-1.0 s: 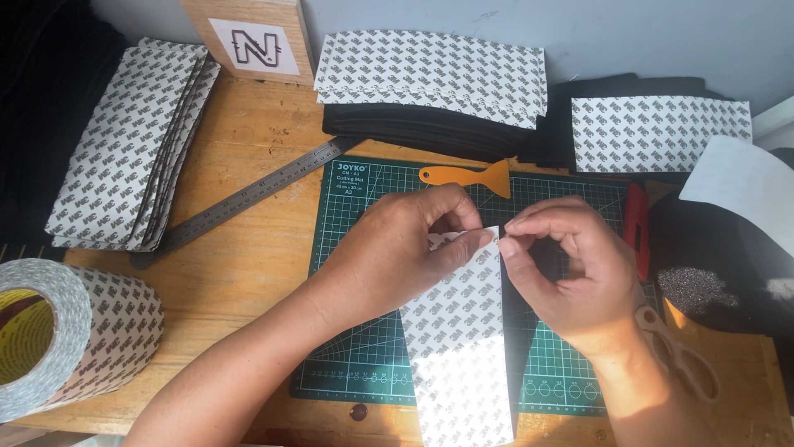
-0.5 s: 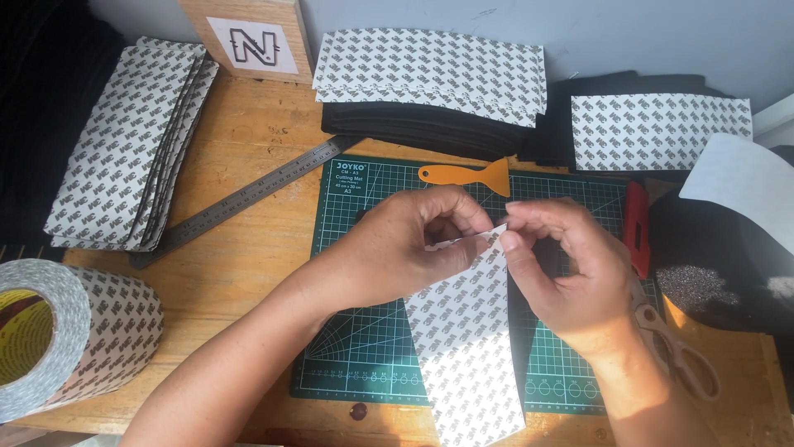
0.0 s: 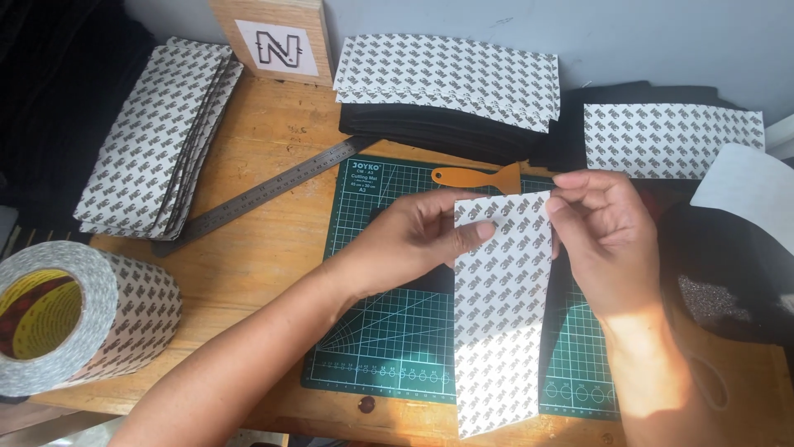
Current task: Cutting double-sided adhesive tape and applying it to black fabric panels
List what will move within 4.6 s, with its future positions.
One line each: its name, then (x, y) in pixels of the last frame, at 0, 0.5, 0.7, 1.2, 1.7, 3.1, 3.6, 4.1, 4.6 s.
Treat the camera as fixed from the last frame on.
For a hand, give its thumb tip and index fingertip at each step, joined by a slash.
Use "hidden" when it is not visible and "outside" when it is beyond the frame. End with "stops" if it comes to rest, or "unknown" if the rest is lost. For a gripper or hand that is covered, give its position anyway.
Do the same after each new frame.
white patterned adhesive tape sheet: (500, 310) (474, 340) (484, 340) (480, 335) (473, 326) (488, 282) (456, 316) (448, 320) (440, 325)
left hand: (488, 229)/(502, 210) (460, 265)/(472, 234) (458, 276)/(474, 232) (470, 286)/(476, 242) (474, 295)/(463, 249) (387, 244)/(399, 228) (411, 282)/(426, 259) (408, 285)/(432, 261) (409, 282)/(430, 264)
right hand: (550, 205)/(559, 186) (474, 277)/(478, 245) (476, 278)/(475, 243) (485, 284)/(476, 243) (493, 286)/(479, 249) (606, 273)/(607, 253) (443, 299)/(449, 242) (431, 293)/(441, 250) (431, 293)/(435, 253)

